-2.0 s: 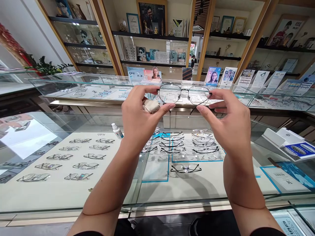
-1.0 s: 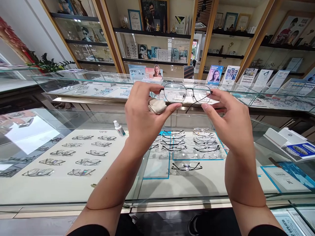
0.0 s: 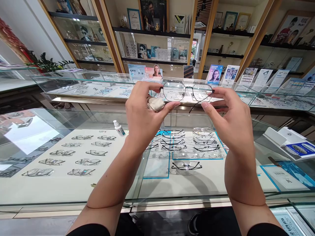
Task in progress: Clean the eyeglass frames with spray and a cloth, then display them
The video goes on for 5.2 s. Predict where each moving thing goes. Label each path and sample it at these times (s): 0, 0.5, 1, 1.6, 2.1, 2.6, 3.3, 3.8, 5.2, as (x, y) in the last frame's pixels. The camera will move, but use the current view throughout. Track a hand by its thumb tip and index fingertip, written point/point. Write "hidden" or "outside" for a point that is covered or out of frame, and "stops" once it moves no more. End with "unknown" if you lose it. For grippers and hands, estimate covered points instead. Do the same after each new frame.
black thin-rimmed eyeglasses: (188, 92) (188, 87) (183, 88) (182, 90) (183, 90) (184, 90) (183, 90) (179, 91) (189, 103)
beige cleaning cloth: (156, 104) (157, 102) (153, 103) (152, 102) (157, 103) (159, 103) (157, 105) (154, 104) (167, 108)
left hand: (181, 104)/(163, 91) (181, 100)/(164, 79) (174, 98)/(153, 76) (175, 95)/(155, 75) (178, 96)/(158, 76) (176, 103)/(160, 81) (179, 102)/(158, 80) (174, 102)/(154, 81) (187, 112)/(179, 87)
right hand: (203, 103)/(208, 91) (203, 99)/(211, 81) (213, 91)/(208, 82) (209, 91)/(205, 80) (214, 90)/(208, 87) (215, 89)/(212, 95) (211, 87)/(210, 95) (209, 89)/(208, 89) (193, 104)/(195, 106)

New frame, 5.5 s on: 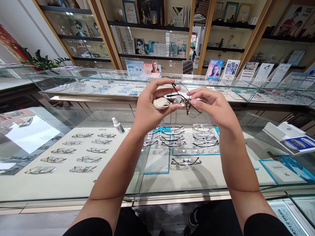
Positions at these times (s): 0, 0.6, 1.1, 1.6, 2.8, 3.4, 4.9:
black thin-rimmed eyeglasses: (186, 100) (189, 99) (180, 91) (176, 96) (178, 125) (174, 128) hidden
beige cleaning cloth: (161, 103) (163, 103) (164, 103) (162, 101) (153, 126) (157, 115) (160, 133)
left hand: (185, 113)/(174, 84) (184, 109)/(171, 82) (193, 100)/(183, 107) (180, 98)/(175, 103) (175, 121)/(175, 118) (164, 119)/(161, 121) (177, 130)/(172, 131)
right hand: (189, 101)/(191, 104) (189, 100)/(191, 102) (182, 99)/(181, 102) (181, 104)/(178, 105) (178, 101)/(193, 113) (173, 108)/(187, 120) (174, 134)/(176, 136)

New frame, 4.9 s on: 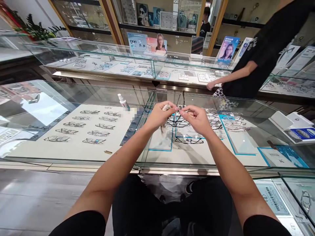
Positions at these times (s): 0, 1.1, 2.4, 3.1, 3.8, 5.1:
thin-rimmed eyeglasses with tag: (178, 111) (178, 109) (174, 106) (181, 107) (178, 108) (181, 110)
beige cleaning cloth: (165, 111) (164, 113) (163, 107) (166, 110) (168, 110) (157, 132)
left hand: (182, 109)/(176, 111) (176, 106)/(172, 110) (172, 105)/(169, 107) (173, 109)/(173, 111) (177, 110)/(175, 112) (169, 117)/(164, 119)
right hand: (179, 112)/(180, 115) (180, 109)/(182, 113) (172, 117)/(167, 110) (186, 106)/(188, 93) (173, 117)/(172, 110) (182, 107)/(179, 108)

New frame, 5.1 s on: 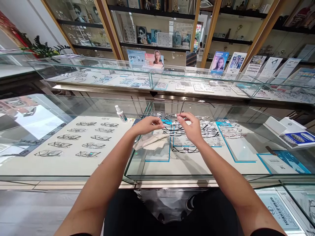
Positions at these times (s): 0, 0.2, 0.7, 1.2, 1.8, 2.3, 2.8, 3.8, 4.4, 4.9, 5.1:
thin-rimmed eyeglasses with tag: (177, 119) (178, 118) (180, 118) (180, 118) (177, 118) (174, 120) (174, 121) (179, 118) (181, 117) (185, 118) (187, 118)
small white spray bottle: (121, 114) (121, 114) (121, 114) (120, 112) (155, 114) (160, 120) (162, 121) (143, 109) (127, 111) (130, 112) (130, 112)
left hand: (166, 127)/(162, 129) (149, 108)/(148, 110) (128, 109)/(103, 101) (125, 111)/(122, 108) (151, 102)/(157, 113) (159, 108)/(164, 124) (164, 113)/(165, 124) (141, 98)/(147, 108) (134, 113)/(129, 112) (131, 103)/(124, 96) (159, 114)/(154, 120)
right hand: (178, 117)/(175, 117) (180, 115)/(177, 118) (180, 115)/(178, 118) (181, 115)/(177, 118) (179, 116)/(177, 119) (173, 120)/(172, 126) (171, 123)/(169, 129) (178, 115)/(175, 120) (184, 111)/(181, 114) (187, 108)/(183, 113) (189, 107)/(185, 111)

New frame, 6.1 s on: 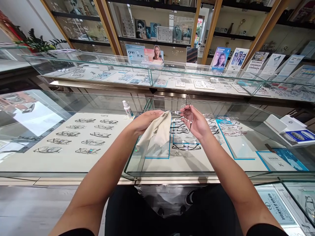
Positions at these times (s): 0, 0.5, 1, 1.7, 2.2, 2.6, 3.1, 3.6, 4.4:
thin-rimmed eyeglasses with tag: (188, 113) (185, 113) (183, 112) (183, 113) (183, 112) (182, 112) (180, 113) (177, 112) (178, 114)
beige cleaning cloth: (158, 131) (171, 133) (173, 133) (174, 130) (176, 129) (178, 128) (176, 128) (173, 128) (173, 127)
left hand: (166, 112)/(166, 117) (176, 120)/(173, 123) (177, 122)/(179, 124) (178, 122)/(181, 126) (180, 125)/(181, 127) (183, 128)/(181, 127) (182, 124)/(179, 126) (179, 120)/(179, 123) (182, 122)/(179, 125)
right hand: (189, 104)/(186, 109) (186, 107)/(182, 111) (182, 110)/(177, 114) (181, 112)/(177, 116) (182, 111)/(179, 115) (181, 111)/(178, 115) (179, 112)/(174, 116) (177, 114)/(170, 120) (177, 115)/(177, 120)

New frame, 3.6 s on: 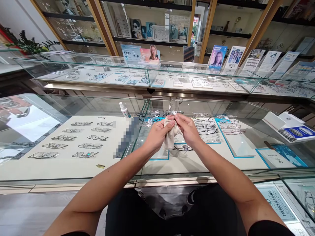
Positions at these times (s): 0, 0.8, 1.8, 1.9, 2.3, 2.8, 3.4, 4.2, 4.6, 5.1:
thin-rimmed eyeglasses with tag: (175, 113) (176, 115) (175, 115) (176, 115) (173, 116) (169, 121) (171, 125) stops
beige cleaning cloth: (169, 132) (170, 130) (167, 132) (168, 132) (163, 124) (160, 122) (163, 125) (164, 122) (162, 123) (162, 126)
left hand: (177, 121)/(178, 123) (180, 123)/(177, 126) (175, 119)/(178, 124) (174, 118)/(177, 124) (161, 107)/(168, 115) (165, 110)/(166, 118) (174, 122)/(165, 120) (172, 121)/(171, 115) (174, 123)/(170, 120) (164, 110)/(166, 120)
right hand: (174, 115)/(168, 121) (175, 116)/(175, 121) (174, 117)/(174, 121) (176, 116)/(175, 120) (173, 119)/(173, 124) (169, 123)/(169, 127) (168, 126)/(169, 132) (170, 124)/(170, 128) (169, 125)/(169, 130) (168, 124)/(167, 129)

